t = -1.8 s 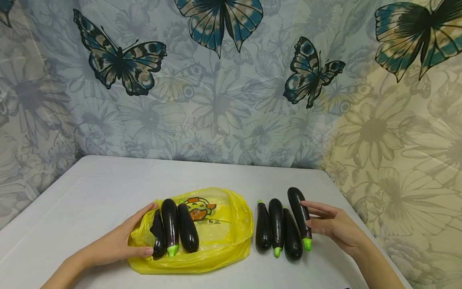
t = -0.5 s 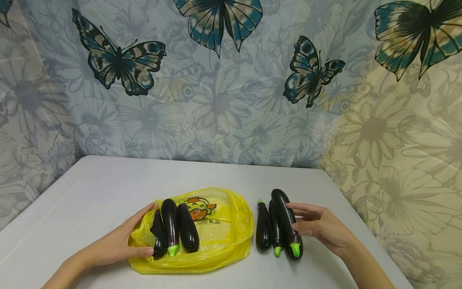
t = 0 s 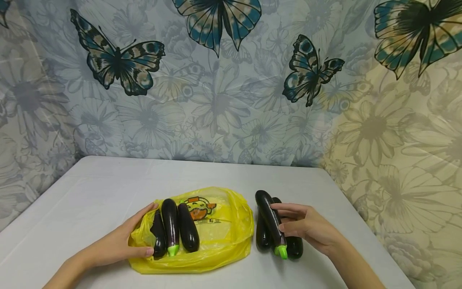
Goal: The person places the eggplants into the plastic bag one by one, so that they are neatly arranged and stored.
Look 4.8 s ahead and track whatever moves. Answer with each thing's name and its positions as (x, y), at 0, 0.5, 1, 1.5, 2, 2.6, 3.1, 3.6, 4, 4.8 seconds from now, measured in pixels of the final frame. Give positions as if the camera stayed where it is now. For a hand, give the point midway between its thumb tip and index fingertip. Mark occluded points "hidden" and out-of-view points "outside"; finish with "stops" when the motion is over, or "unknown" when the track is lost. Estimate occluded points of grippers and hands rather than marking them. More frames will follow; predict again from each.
dark purple eggplant: (271, 222) (250, 218) (227, 214) (206, 214) (203, 216) (200, 219) stops
right hand: (282, 217) (259, 213) (236, 209) (215, 209) (210, 211) (207, 215) stops

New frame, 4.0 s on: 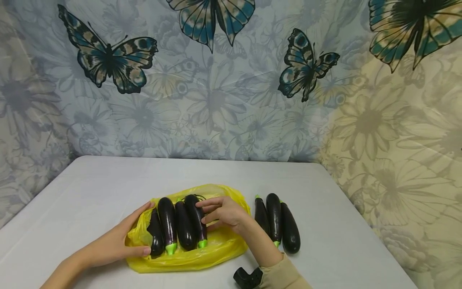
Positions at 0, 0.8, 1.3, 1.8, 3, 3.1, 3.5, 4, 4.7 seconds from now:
right hand: (205, 214) (205, 213) (206, 210) (207, 210) (210, 206) (210, 206) (210, 205) (217, 204) (277, 195)

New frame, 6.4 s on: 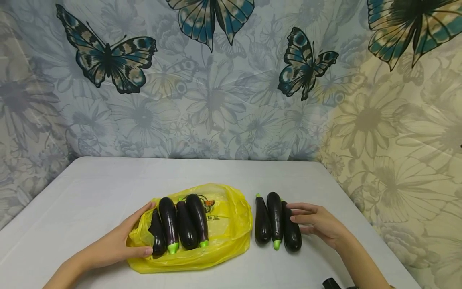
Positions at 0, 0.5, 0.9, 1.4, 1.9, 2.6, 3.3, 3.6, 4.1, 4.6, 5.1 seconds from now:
dark purple eggplant: (291, 227) (292, 227) (291, 227) (292, 228) (294, 228) (295, 226) (298, 222) stops

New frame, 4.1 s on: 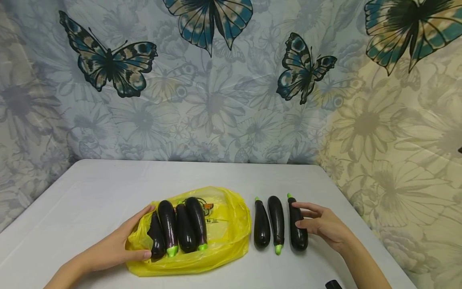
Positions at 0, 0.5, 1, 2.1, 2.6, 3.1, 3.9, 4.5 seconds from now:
dark purple eggplant: (297, 225) (297, 225) (297, 224) (293, 223) (290, 224) (288, 224) (280, 223) (259, 218)
right hand: (301, 214) (300, 214) (300, 214) (298, 211) (294, 213) (292, 214) (284, 214) (263, 207)

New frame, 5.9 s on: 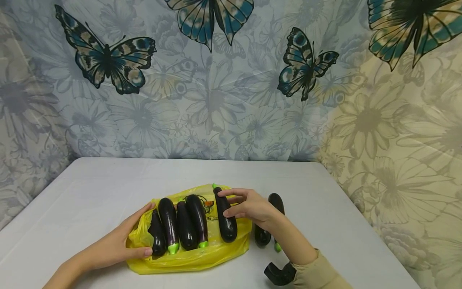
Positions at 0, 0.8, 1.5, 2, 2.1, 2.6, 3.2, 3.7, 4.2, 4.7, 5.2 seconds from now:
dark purple eggplant: (225, 215) (215, 223) (216, 226) (214, 225) stops
right hand: (227, 206) (216, 213) (217, 216) (217, 216) (218, 215) (220, 213) (225, 205) (228, 200) (232, 196) (242, 188) (258, 183)

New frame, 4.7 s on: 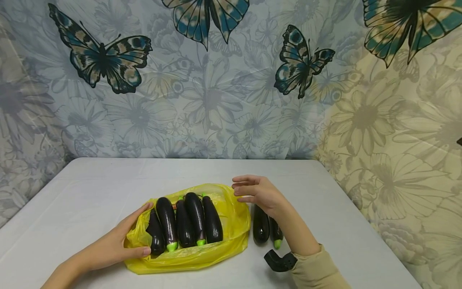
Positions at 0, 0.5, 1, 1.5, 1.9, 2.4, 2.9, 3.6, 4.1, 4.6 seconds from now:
dark purple eggplant: (276, 229) (276, 229) (276, 229) (276, 229) (276, 229) (276, 229) (275, 217) stops
right hand: (239, 186) (256, 181) (285, 189) (289, 189) (286, 191) (282, 194) (280, 197) stops

